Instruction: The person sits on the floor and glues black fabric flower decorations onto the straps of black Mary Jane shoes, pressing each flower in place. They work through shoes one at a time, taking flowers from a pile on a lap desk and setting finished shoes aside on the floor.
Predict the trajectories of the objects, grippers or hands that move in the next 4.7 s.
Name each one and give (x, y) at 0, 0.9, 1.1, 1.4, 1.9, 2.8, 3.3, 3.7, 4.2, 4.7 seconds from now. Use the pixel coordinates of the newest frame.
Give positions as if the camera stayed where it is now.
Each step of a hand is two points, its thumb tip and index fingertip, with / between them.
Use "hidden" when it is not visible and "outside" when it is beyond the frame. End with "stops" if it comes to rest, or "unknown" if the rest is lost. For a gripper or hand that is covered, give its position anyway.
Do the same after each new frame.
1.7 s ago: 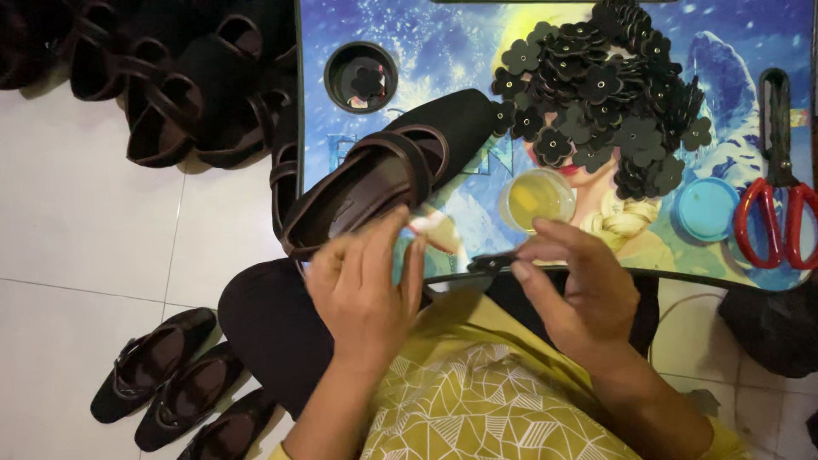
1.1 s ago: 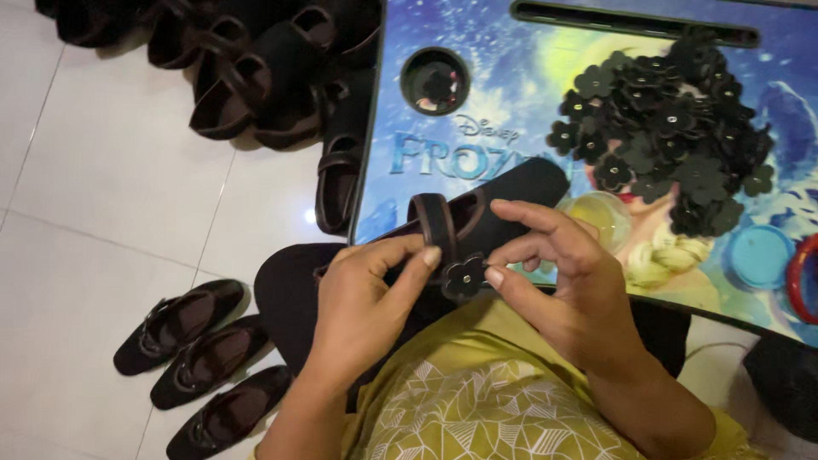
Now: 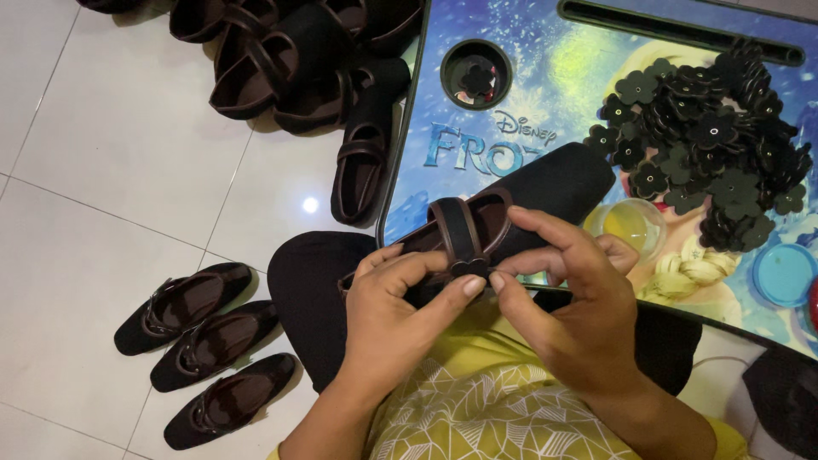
black Mary Jane shoe: (486, 224) (482, 219) (482, 225) (480, 229) (433, 230) (439, 130) stops
black fabric flower: (469, 270) (465, 251) (456, 253) (456, 255) (403, 248) (440, 155) (468, 84) stops
black fabric flower: hidden hidden hidden hidden hidden hidden (589, 285) (510, 283) (503, 278) (530, 277)
left hand: (475, 284)/(455, 269) (468, 255)/(451, 257) (473, 252)/(442, 269) (466, 257)/(435, 269) (393, 251)/(373, 257) (474, 153)/(430, 101) (573, 309)/(572, 288) (501, 284)/(506, 269) (493, 282)/(499, 261) (509, 280)/(507, 234)
right hand: (497, 283)/(518, 218) (523, 266)/(544, 202) (529, 271)/(550, 210) (534, 290)/(565, 233) (648, 311)/(697, 278) (731, 260)/outside (598, 319)/(645, 292) (566, 274)/(597, 244) (571, 275)/(604, 251) (584, 316)/(600, 298)

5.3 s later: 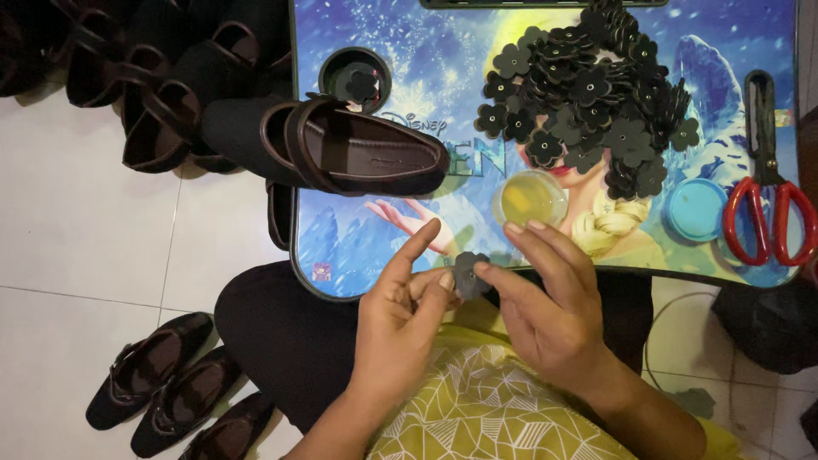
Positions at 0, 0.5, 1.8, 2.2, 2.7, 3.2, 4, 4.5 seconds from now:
black Mary Jane shoe: (325, 147) (325, 147) (325, 147) (325, 147) (344, 151) (375, 248) stops
black fabric flower: (323, 98) (323, 98) (323, 98) (323, 98) (332, 102) (330, 219) (340, 220) (345, 221)
black fabric flower: (470, 275) (463, 278) (462, 278) (467, 290) (457, 232) (415, 261) (423, 279) (419, 282)
left hand: (449, 281)/(434, 224) (440, 278)/(427, 226) (437, 275)/(424, 226) (444, 282)/(436, 230) (352, 194)/(316, 160) (371, 253)/(365, 262) (361, 249)/(361, 299) (365, 246)/(353, 305)
right hand: (508, 289)/(484, 266) (506, 293)/(481, 274) (517, 279)/(513, 261) (489, 281)/(505, 252) (477, 242)/(492, 177) (436, 258)/(420, 192) (436, 280)/(425, 214) (436, 285)/(428, 219)

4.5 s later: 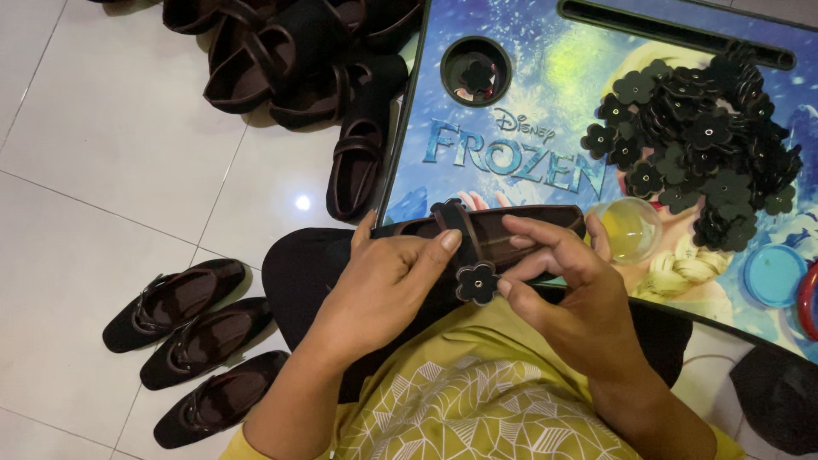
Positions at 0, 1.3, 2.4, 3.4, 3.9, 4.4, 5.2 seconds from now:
black Mary Jane shoe: (467, 247) (471, 250) (417, 235) (443, 184) stops
black fabric flower: (447, 207) (450, 213) (410, 195) (435, 140) stops
black fabric flower: (477, 284) (473, 288) (419, 273) (442, 244) (459, 222) stops
black fabric flower: hidden hidden hidden (662, 245) (527, 282) (501, 277) (523, 268)
left hand: (454, 237)/(418, 291) (468, 297)/(447, 293) (426, 288)/(402, 276) (492, 264)/(446, 210) (532, 294)/(532, 250) (503, 290)/(506, 274) (507, 274)/(504, 227)
right hand: (501, 291)/(510, 225) (484, 305)/(501, 223) (713, 259)/outside (675, 265)/(788, 227) (590, 285)/(633, 250) (563, 267)/(596, 236) (584, 314)/(598, 298)

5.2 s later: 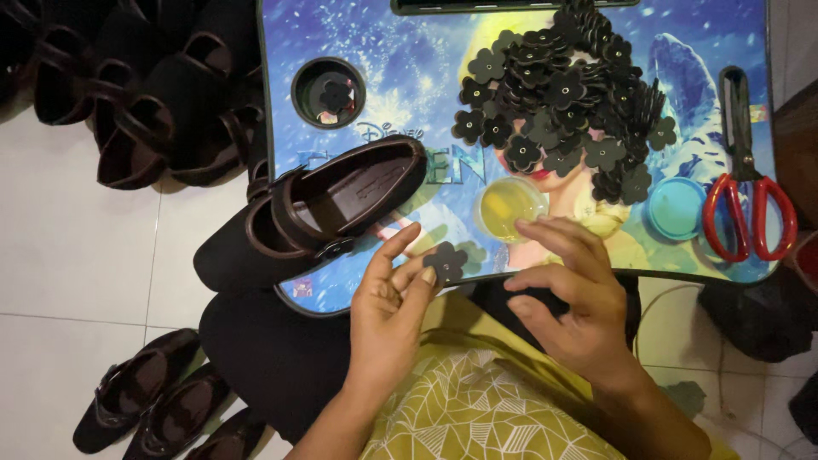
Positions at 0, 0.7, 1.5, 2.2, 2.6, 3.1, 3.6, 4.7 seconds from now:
black Mary Jane shoe: (311, 216) (311, 216) (311, 216) (311, 216) (307, 223) (302, 273) (338, 262) (331, 254)
black fabric flower: (289, 175) (289, 175) (289, 175) (289, 175) (290, 178) (296, 222) (325, 204) (328, 203)
black fabric flower: (335, 248) (335, 248) (335, 248) (335, 248) (336, 252) (319, 308) (343, 279) (339, 282)
black fabric flower: (445, 263) (451, 278) (450, 281) (406, 276) (345, 215) (363, 246) (356, 224) (359, 232)
left hand: (430, 274)/(418, 229) (429, 285)/(412, 232) (424, 287)/(413, 237) (365, 287)/(358, 253) (300, 209)/(290, 174) (255, 220)/(302, 172) (324, 213)/(313, 155) (349, 240)/(309, 152)
right hand: (506, 295)/(513, 277) (489, 300)/(468, 282) (480, 313)/(457, 295) (447, 267)/(438, 201) (370, 206)/(342, 122) (386, 234)/(334, 140) (369, 211)/(322, 136) (371, 219)/(333, 131)

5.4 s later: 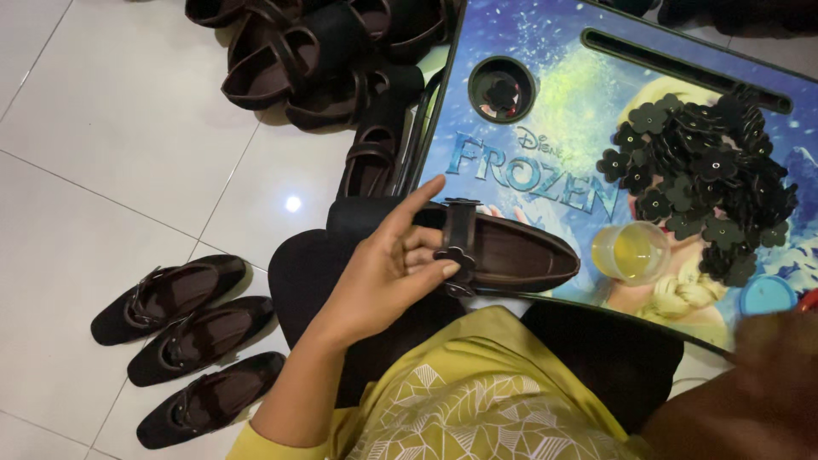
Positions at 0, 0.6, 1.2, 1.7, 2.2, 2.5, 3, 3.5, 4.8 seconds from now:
black Mary Jane shoe: (454, 244) (450, 249) (402, 232) (412, 220) (466, 222) stops
black fabric flower: (461, 202) (457, 208) hidden hidden (464, 178) stops
black fabric flower: (458, 289) (447, 294) hidden hidden (470, 264) stops
black fabric flower: (455, 264) (444, 266) (399, 249) (424, 244) (458, 236) stops
black fabric flower: hidden hidden hidden (700, 252) (635, 324) (578, 327) (523, 308) (523, 298) (557, 311)
left hand: (454, 271)/(440, 179) (446, 275)/(430, 210) (373, 248)/(347, 182) (368, 218)/(303, 155) (558, 322)/(567, 289) (543, 329)/(565, 310) (514, 310)/(518, 291) (507, 298)/(511, 277) (536, 309)/(540, 263)
right hand: (745, 439)/(765, 289) (696, 410)/(686, 323) (723, 292)/(794, 259) (677, 253)/(770, 207) (617, 363)/(676, 393) (567, 335)/(619, 301) (571, 283)/(605, 256) (572, 284)/(605, 260) (589, 328)/(584, 305)

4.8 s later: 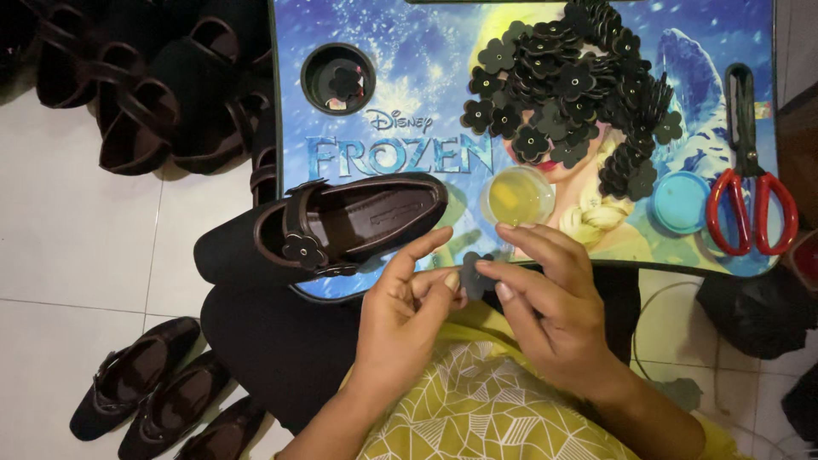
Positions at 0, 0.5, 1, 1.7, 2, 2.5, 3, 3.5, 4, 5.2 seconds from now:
black Mary Jane shoe: (320, 230) (320, 230) (320, 230) (320, 230) (320, 230) (320, 230) (337, 226) (335, 270) (334, 274) (347, 266)
black fabric flower: (305, 187) (305, 187) (305, 187) (305, 187) (305, 187) (305, 187) (325, 183) hidden hidden hidden
black fabric flower: (337, 270) (337, 270) (337, 270) (337, 270) (337, 270) (337, 270) (354, 267) hidden hidden hidden
black fabric flower: (303, 250) (303, 250) (303, 250) (303, 250) (303, 250) (303, 250) (328, 246) (335, 244) (338, 251) (353, 247)
black fabric flower: (476, 275) (472, 279) (470, 281) (467, 280) (455, 284) (430, 279) (403, 219) (404, 273) (391, 279) (394, 276)
left hand: (453, 281)/(449, 233) (449, 281)/(437, 230) (444, 280)/(429, 227) (441, 283)/(425, 229) (425, 281)/(411, 227) (368, 293)/(368, 266) (304, 184)/(297, 153) (337, 251)/(327, 198) (351, 259)/(328, 200) (392, 284)/(336, 210)
right hand: (503, 284)/(485, 265) (508, 291)/(488, 271) (506, 293)/(482, 274) (492, 302)/(467, 280) (505, 286)/(502, 272) (464, 272)/(471, 202) (427, 209)/(422, 131) (420, 255)/(401, 170) (406, 259)/(374, 178) (416, 283)/(398, 202)

